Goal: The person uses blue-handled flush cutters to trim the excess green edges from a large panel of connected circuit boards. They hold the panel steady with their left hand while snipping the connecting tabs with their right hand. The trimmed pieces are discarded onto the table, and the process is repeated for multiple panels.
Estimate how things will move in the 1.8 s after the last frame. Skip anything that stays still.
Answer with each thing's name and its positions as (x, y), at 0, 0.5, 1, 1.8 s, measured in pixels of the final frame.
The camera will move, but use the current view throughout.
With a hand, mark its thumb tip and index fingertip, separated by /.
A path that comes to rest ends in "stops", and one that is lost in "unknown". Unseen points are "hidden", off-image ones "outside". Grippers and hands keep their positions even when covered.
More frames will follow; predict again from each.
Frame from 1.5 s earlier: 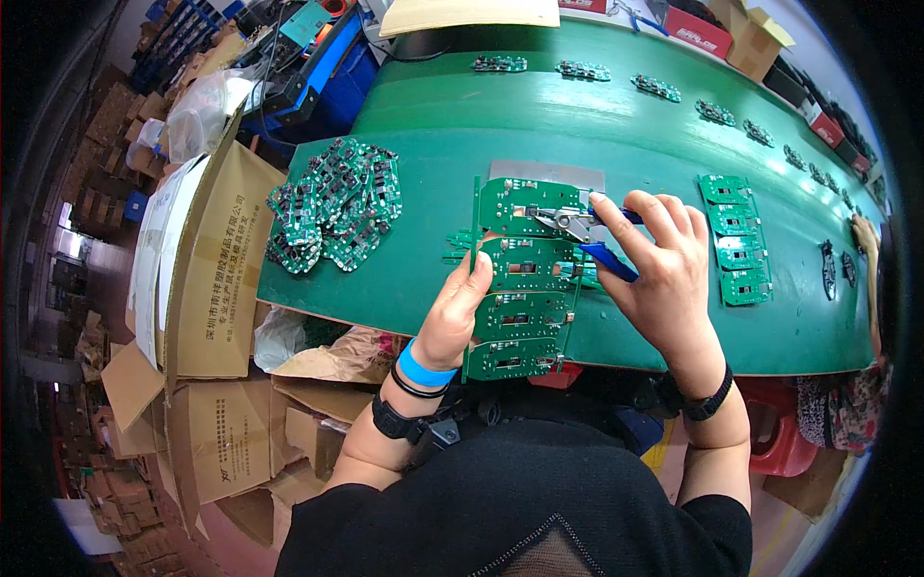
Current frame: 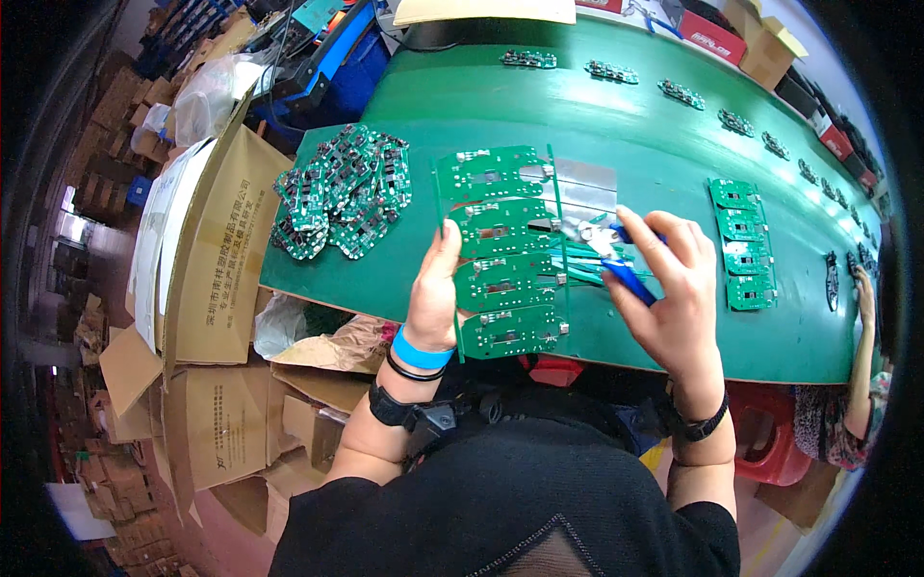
green circuit board panel: (502, 252) (515, 258) (514, 259) (487, 262)
blue-handled flush cutters: (611, 254) (573, 258) (572, 257) (597, 249)
left hand: (440, 219)/(496, 211) (467, 225)/(501, 200) (467, 228)/(500, 200) (429, 222)/(498, 210)
right hand: (616, 279)/(625, 215) (591, 285)/(584, 220) (593, 286)/(582, 223) (604, 274)/(607, 225)

